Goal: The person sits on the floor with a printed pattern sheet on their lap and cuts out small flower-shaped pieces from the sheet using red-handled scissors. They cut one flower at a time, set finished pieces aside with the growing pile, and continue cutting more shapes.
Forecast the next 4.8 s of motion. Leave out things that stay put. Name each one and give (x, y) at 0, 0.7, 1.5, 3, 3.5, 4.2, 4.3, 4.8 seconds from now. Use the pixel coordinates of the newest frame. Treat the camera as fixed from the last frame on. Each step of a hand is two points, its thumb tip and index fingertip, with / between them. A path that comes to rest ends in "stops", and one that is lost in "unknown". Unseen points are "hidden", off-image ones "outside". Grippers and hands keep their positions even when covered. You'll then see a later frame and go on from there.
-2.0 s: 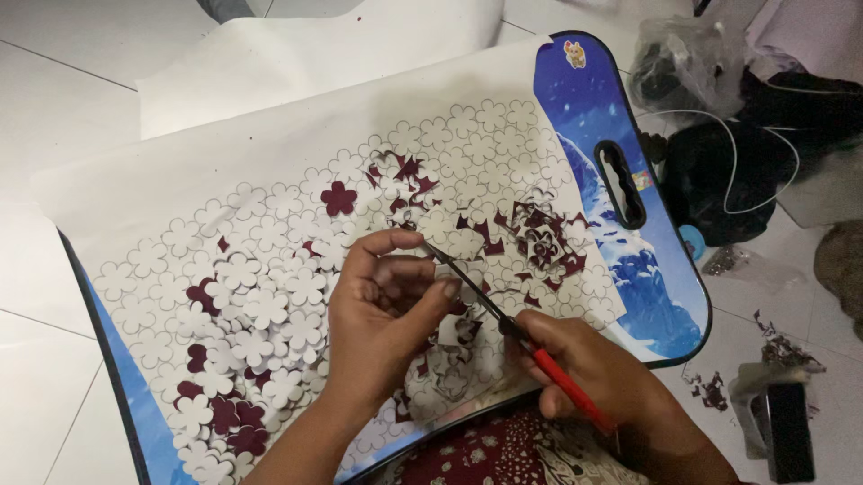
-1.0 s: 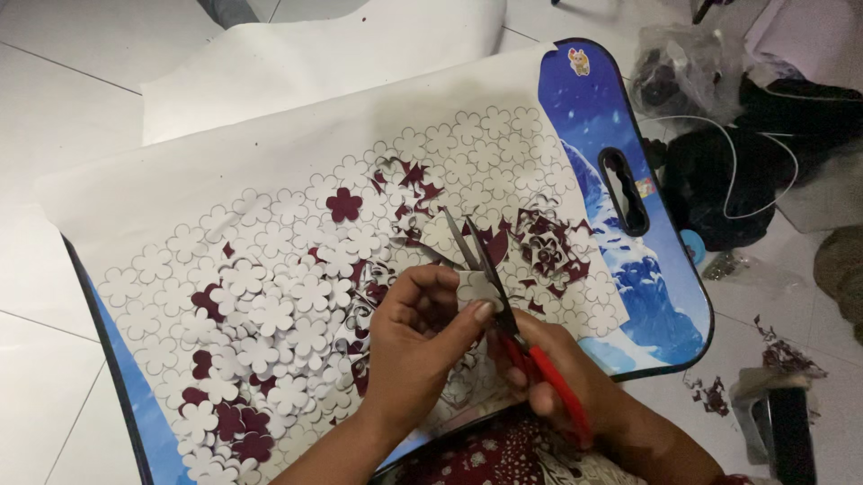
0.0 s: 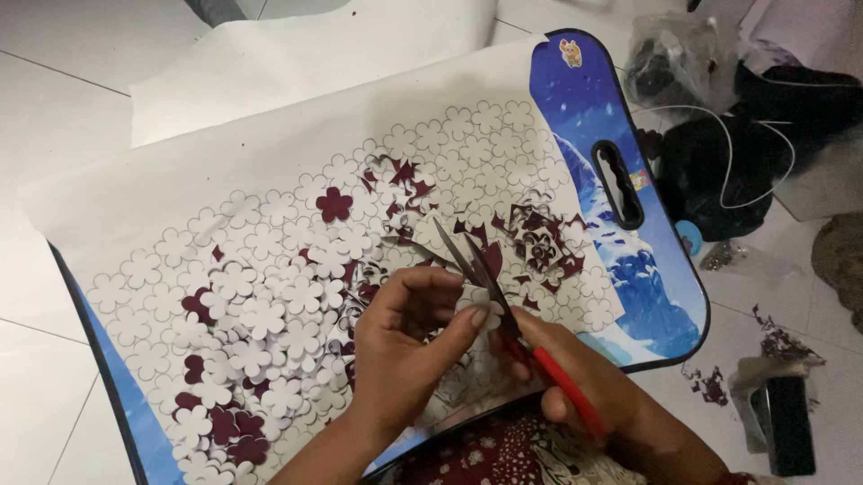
white flower cutout: (477, 304) (459, 292) (455, 290) (460, 291) (454, 283) (461, 289) stops
left hand: (474, 314)/(457, 283) (458, 294)/(451, 274) (459, 293)/(445, 267) (468, 308)/(434, 249) (459, 302)/(424, 232) (463, 303)/(426, 241) (463, 301)/(425, 232) (454, 302)/(423, 232)
right hand: (562, 392)/(484, 327) (553, 391)/(502, 347) (537, 394)/(492, 345) (545, 401)/(505, 348) (557, 398)/(525, 362) (555, 407)/(510, 354) (556, 408)/(510, 350) (550, 409)/(529, 365)

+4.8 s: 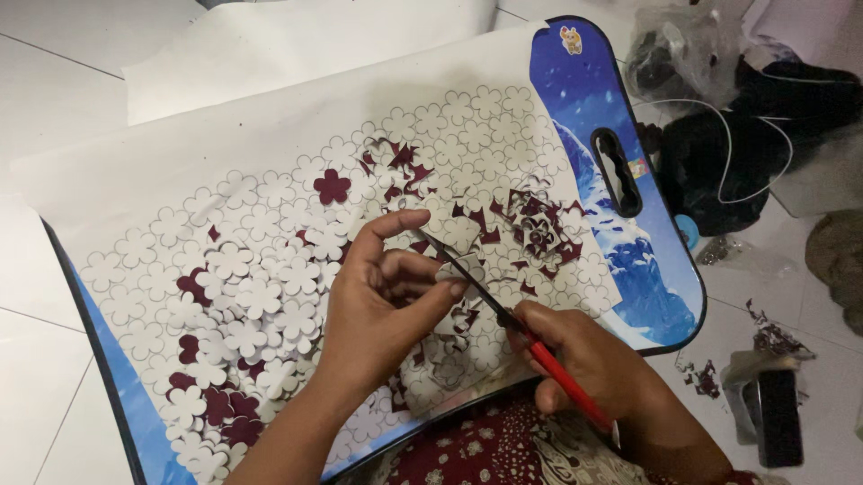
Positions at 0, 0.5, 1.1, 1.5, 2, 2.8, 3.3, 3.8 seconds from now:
white flower cutout: (461, 272) (475, 281) (481, 279) (482, 281) (475, 276) (473, 291) (460, 282) (447, 273)
left hand: (451, 289)/(421, 219) (475, 300)/(449, 247) (480, 299)/(467, 272) (482, 298)/(467, 270) (471, 286)/(458, 261) (468, 298)/(462, 269) (455, 288)/(447, 260) (442, 278)/(430, 249)
right hand: (545, 395)/(524, 354) (556, 383)/(486, 323) (544, 383)/(476, 305) (549, 382)/(478, 301) (541, 379)/(480, 318) (548, 380)/(488, 334) (544, 379)/(507, 349) (550, 382)/(521, 359)

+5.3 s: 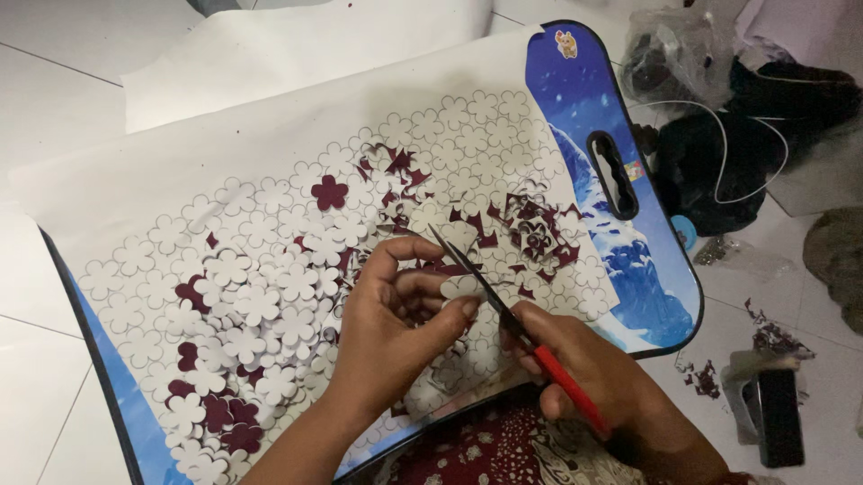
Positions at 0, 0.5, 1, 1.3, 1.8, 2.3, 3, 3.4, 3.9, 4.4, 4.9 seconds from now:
red-handled scissors: (511, 322) (513, 325) (514, 327) (511, 324) (511, 323) (515, 324) (509, 325) (501, 325) (495, 312) (497, 310) (507, 317)
white flower cutout: (461, 288) (455, 279) (457, 280) (461, 284) (462, 284) (457, 279) (453, 275) (457, 282) (465, 282) (470, 281) (478, 298)
left hand: (467, 307)/(440, 259) (457, 294)/(427, 248) (461, 296)/(423, 243) (470, 301)/(437, 249) (468, 299)/(438, 246) (461, 297)/(430, 244) (445, 289)/(410, 230) (453, 291)/(404, 228) (470, 296)/(456, 272) (474, 297)/(459, 276) (483, 309)/(477, 281)
right hand: (551, 390)/(507, 350) (559, 396)/(525, 359) (558, 401)/(494, 339) (555, 397)/(497, 341) (554, 404)/(497, 338) (557, 397)/(520, 354) (550, 404)/(526, 360) (538, 399)/(493, 349) (531, 380)/(466, 294) (530, 375)/(471, 321) (551, 386)/(486, 304)

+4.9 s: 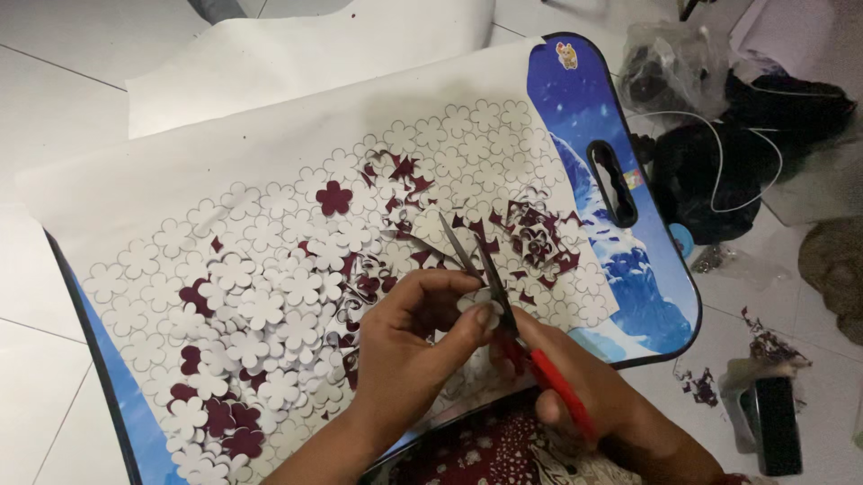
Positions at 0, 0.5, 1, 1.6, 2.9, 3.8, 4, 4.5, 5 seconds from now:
white flower cutout: (479, 304) (470, 296) (458, 292) (446, 287) (457, 279) (454, 280) (452, 278) (456, 286) (459, 286)
left hand: (484, 315)/(478, 287) (469, 310)/(460, 274) (453, 301)/(441, 266) (447, 293)/(422, 268) (457, 295)/(433, 265) (456, 299)/(431, 257) (450, 294)/(429, 255) (456, 294)/(429, 252) (458, 300)/(434, 260)
right hand: (551, 392)/(486, 310) (560, 385)/(493, 348) (558, 394)/(508, 368) (551, 387)/(491, 356) (546, 388)/(490, 348) (552, 395)/(515, 363) (549, 396)/(522, 366) (541, 403)/(506, 356) (542, 405)/(515, 361)

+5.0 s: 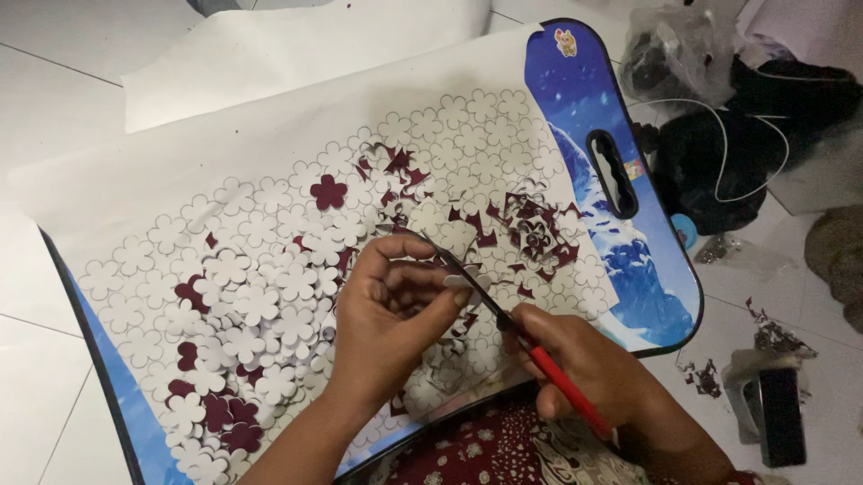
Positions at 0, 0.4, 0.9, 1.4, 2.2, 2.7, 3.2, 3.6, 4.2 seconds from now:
white flower cutout: (458, 279) (463, 283) (478, 290) (485, 292) (495, 310) (482, 305) (475, 303) (467, 300) (451, 303)
left hand: (457, 293)/(433, 254) (458, 291)/(433, 253) (466, 297)/(461, 288) (472, 293)/(469, 288) (483, 309)/(477, 292) (468, 308)/(454, 284) (459, 302)/(442, 276) (450, 300)/(432, 276) (438, 302)/(417, 274)
right hand: (542, 398)/(515, 354) (550, 392)/(500, 350) (555, 377)/(488, 349) (547, 377)/(503, 352) (574, 380)/(487, 317) (566, 391)/(505, 352) (563, 390)/(513, 358) (539, 388)/(523, 366) (549, 401)/(533, 367)

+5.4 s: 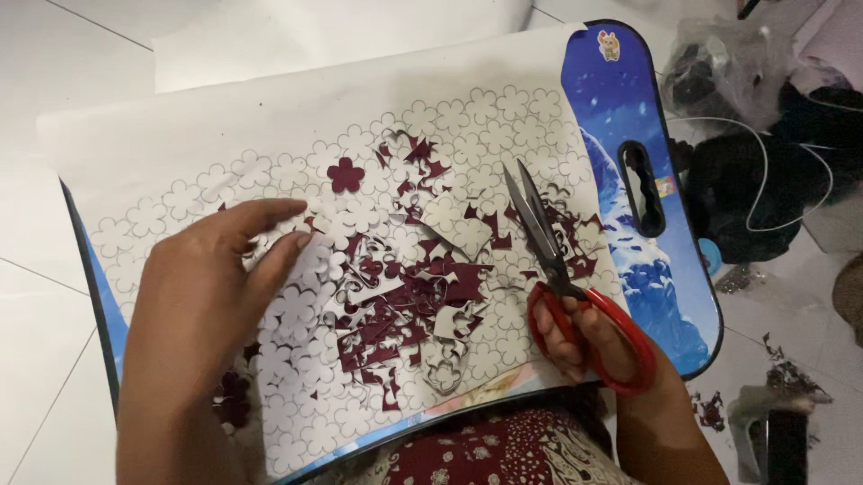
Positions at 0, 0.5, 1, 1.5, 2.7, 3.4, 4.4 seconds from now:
red-handled scissors: (558, 280) (568, 270) (577, 260) (573, 262) (574, 268) stops
pile of flower cutouts: (290, 303) (290, 303) (290, 303) (210, 302) (233, 309) stops
heap of maroon and white scraps: (409, 299) (409, 299) (409, 299) (409, 299) (472, 273) (486, 258) (488, 256)
left hand: (304, 243)/(296, 217) (470, 292)/(480, 266) (447, 228)/(445, 189) (349, 249)/(347, 214) (429, 298)/(450, 257) (391, 154)/(380, 128) (444, 275)/(420, 204)
right hand: (577, 301)/(544, 324) (600, 288)/(574, 301) (615, 289)/(566, 310) (611, 291)/(565, 313) (600, 297)/(562, 309) (602, 304)/(560, 319) (594, 309)/(546, 320)

